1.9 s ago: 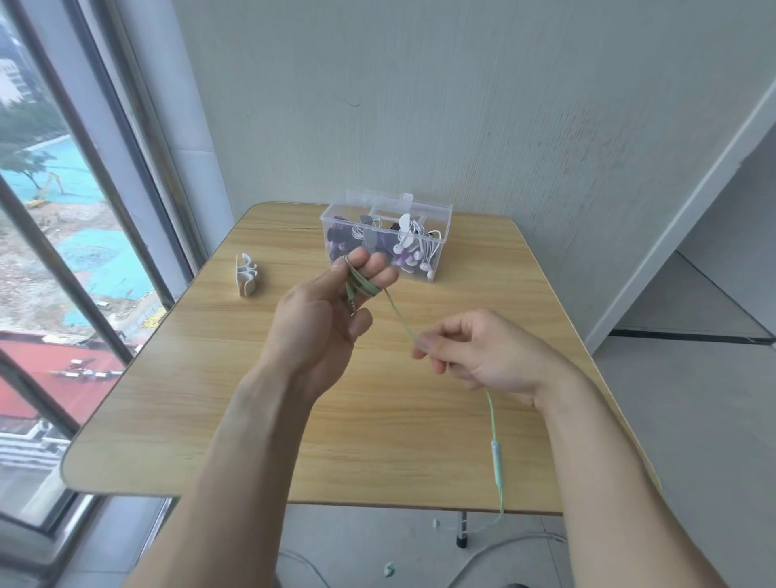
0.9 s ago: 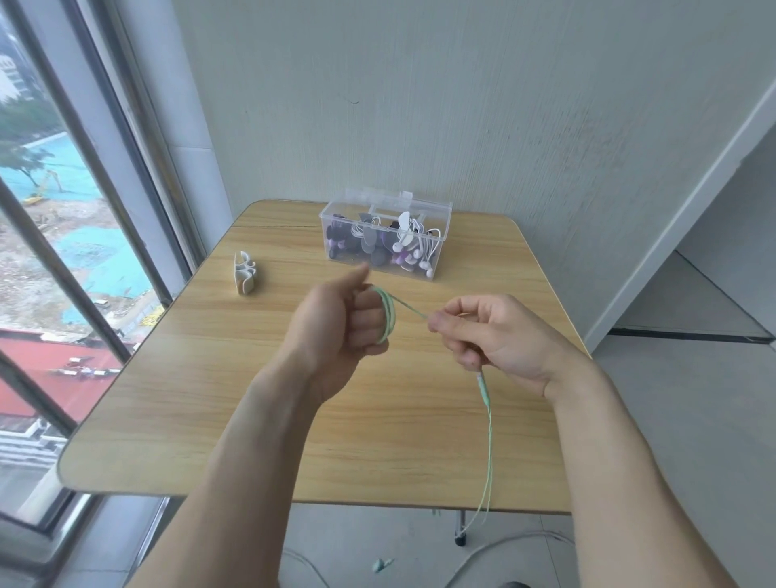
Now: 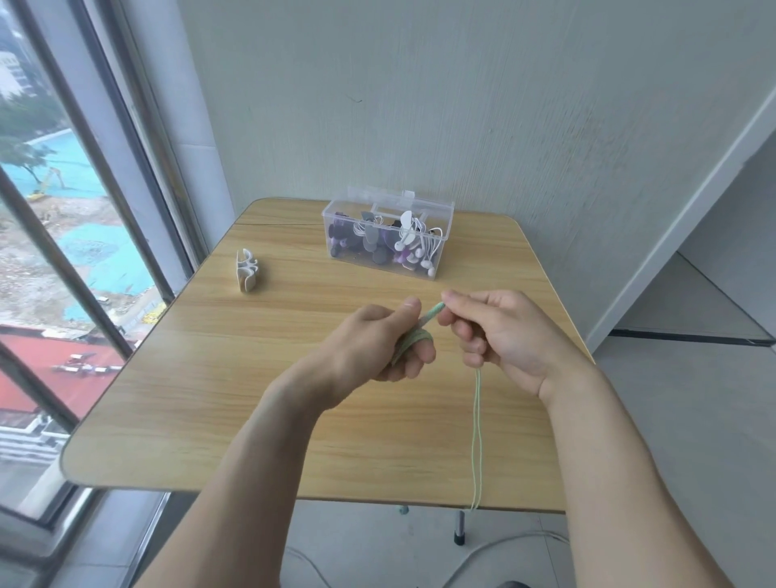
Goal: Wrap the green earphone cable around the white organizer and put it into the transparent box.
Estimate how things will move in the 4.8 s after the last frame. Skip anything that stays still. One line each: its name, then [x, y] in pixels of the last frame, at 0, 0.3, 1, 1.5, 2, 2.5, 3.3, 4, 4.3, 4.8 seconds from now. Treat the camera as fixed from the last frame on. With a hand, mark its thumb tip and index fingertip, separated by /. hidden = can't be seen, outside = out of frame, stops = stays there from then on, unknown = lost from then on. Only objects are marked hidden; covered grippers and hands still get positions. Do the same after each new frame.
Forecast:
green earphone cable: [416, 333] [379, 286] [409, 326] [360, 264] [411, 362] [373, 320] [388, 297] [351, 308] [365, 319] [400, 303]
left hand: [419, 299]/[424, 359] [357, 256]/[378, 278] [408, 284]/[387, 336] [382, 261]/[393, 269] [421, 315]/[396, 340] [362, 292]/[357, 313] [388, 276]/[401, 309] [341, 303]/[344, 313] [337, 292]/[345, 302] [247, 276]/[245, 274]
right hand: [439, 295]/[440, 325] [418, 316]/[417, 343] [438, 307]/[437, 324] [392, 350]/[381, 356] [424, 333]/[424, 328] [378, 308]/[363, 330] [408, 285]/[394, 315] [365, 304]/[349, 309] [384, 304]/[372, 306] [420, 289]/[410, 292]

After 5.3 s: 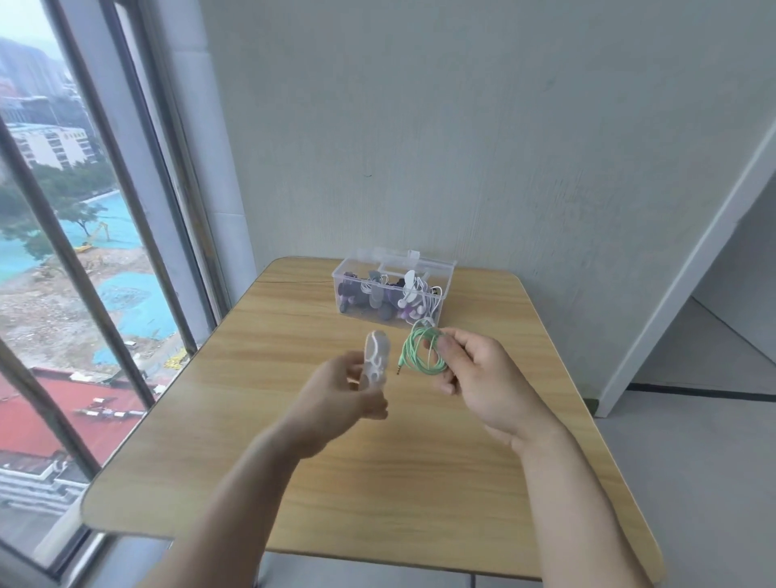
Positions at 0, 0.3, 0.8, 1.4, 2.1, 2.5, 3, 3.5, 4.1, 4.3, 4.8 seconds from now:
green earphone cable: [423, 349] [441, 359] [437, 365] [433, 368] [429, 364] [434, 396] [426, 405] [421, 409] [416, 390] [412, 391] [415, 400]
white cable organizer: [376, 360] [405, 367] [406, 378] [413, 392] [411, 392] [400, 406] [389, 412] [404, 393] [394, 361] [387, 364] [382, 369]
left hand: [384, 393]/[379, 372] [426, 401]/[414, 371] [412, 418]/[426, 389] [414, 363]/[425, 399] [405, 362]/[425, 389] [412, 377]/[416, 412] [410, 357]/[417, 413] [411, 372]/[410, 410] [408, 348]/[409, 366] [405, 349]/[406, 362] [416, 358]/[399, 376]
right hand: [438, 336]/[422, 351] [447, 349]/[437, 366] [447, 352]/[430, 371] [443, 351]/[429, 364] [438, 350]/[427, 369] [433, 378]/[432, 410] [424, 388]/[434, 419] [420, 385]/[433, 417] [404, 374]/[398, 390] [398, 382]/[392, 397] [396, 405]/[390, 412]

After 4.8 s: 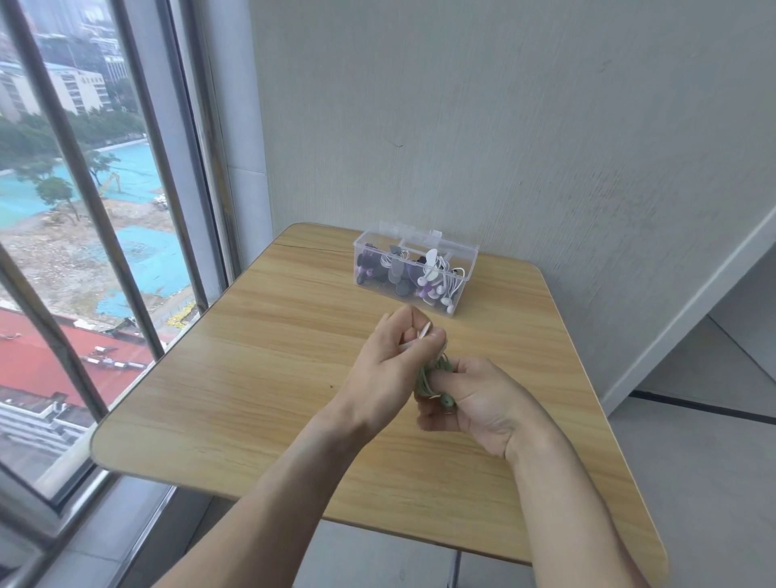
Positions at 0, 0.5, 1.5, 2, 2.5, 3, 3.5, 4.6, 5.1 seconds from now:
green earphone cable: [436, 377] [445, 348] [440, 343] [446, 349] [436, 344] [419, 343] [427, 343] [417, 353] [429, 342]
white cable organizer: [422, 337] [423, 336] [416, 327] [413, 346] [410, 347] [391, 364] [408, 359] [391, 371] [397, 350]
left hand: [445, 333]/[423, 351] [457, 351]/[433, 336] [429, 316]/[430, 316] [439, 349]/[425, 322] [417, 345]/[426, 327] [420, 354]/[413, 339] [404, 334]/[412, 323] [406, 320]/[413, 350] [426, 360]/[440, 340]
right hand: [413, 381]/[409, 387] [431, 353]/[418, 340] [437, 326]/[418, 335] [438, 342]/[426, 359] [421, 341]/[421, 346] [414, 349]/[407, 347] [417, 353]/[417, 347] [396, 371]/[398, 373] [413, 356]/[408, 352]

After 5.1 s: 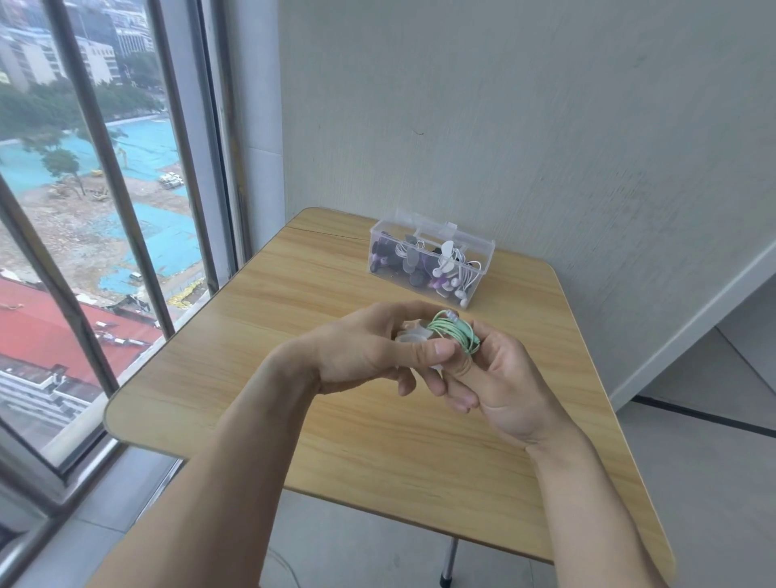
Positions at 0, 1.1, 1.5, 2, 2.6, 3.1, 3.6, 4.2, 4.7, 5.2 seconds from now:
green earphone cable: [452, 332] [451, 339] [442, 332] [444, 312] [435, 291] [430, 307] [428, 317] [441, 327] [439, 335] [435, 345]
white cable organizer: [418, 338] [417, 345] [407, 334] [416, 309] [417, 300] [422, 308] [445, 309] [448, 306] [447, 332] [415, 323]
left hand: [450, 350]/[462, 332] [436, 360]/[448, 333] [437, 350]/[440, 324] [432, 322]/[441, 291] [433, 303]/[437, 274] [415, 316]/[425, 302] [416, 326]/[434, 304] [452, 318]/[432, 302] [445, 343]/[445, 309] [416, 339]/[434, 309]
right hand: [439, 345]/[427, 342] [435, 360]/[431, 344] [423, 347]/[425, 331] [437, 315]/[429, 307] [435, 311]/[440, 275] [426, 319]/[441, 298] [431, 326]/[435, 317] [446, 343]/[455, 334] [460, 354]/[455, 327] [448, 335]/[426, 347]

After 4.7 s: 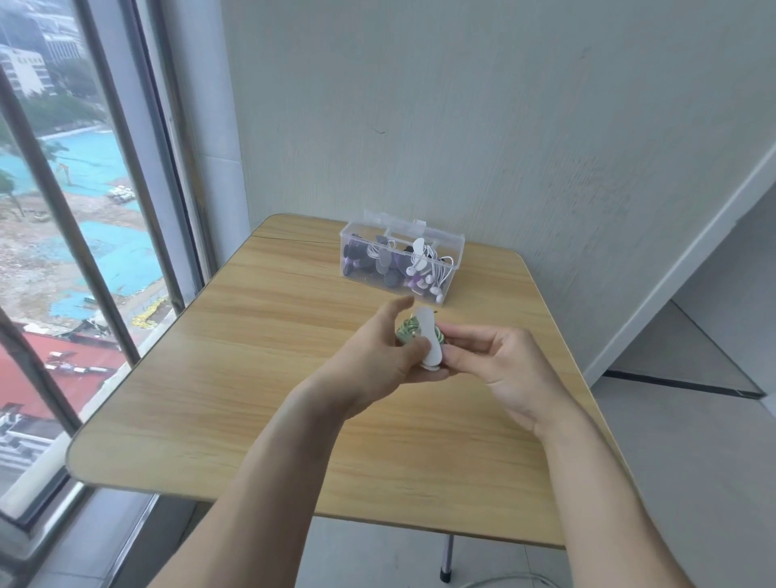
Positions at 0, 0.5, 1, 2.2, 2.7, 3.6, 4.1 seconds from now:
green earphone cable: [420, 336] [416, 346] [424, 203] [404, 330] stops
white cable organizer: [428, 336] [395, 328] [402, 192] [393, 298] stops
transparent lidded box: [400, 261] [400, 261] [400, 261] [417, 305] [434, 344] [430, 339] [427, 331]
left hand: [425, 343]/[422, 308] [396, 340]/[411, 308] [401, 330]/[390, 299] [358, 274]/[342, 265] [371, 309]/[380, 300] [396, 303]/[369, 259] [388, 282]/[370, 256]
right hand: [441, 352]/[433, 325] [427, 334]/[406, 348] [436, 210]/[436, 210] [462, 317]/[450, 319] [510, 313]/[490, 333] [477, 302]/[468, 289] [446, 343]/[440, 313]

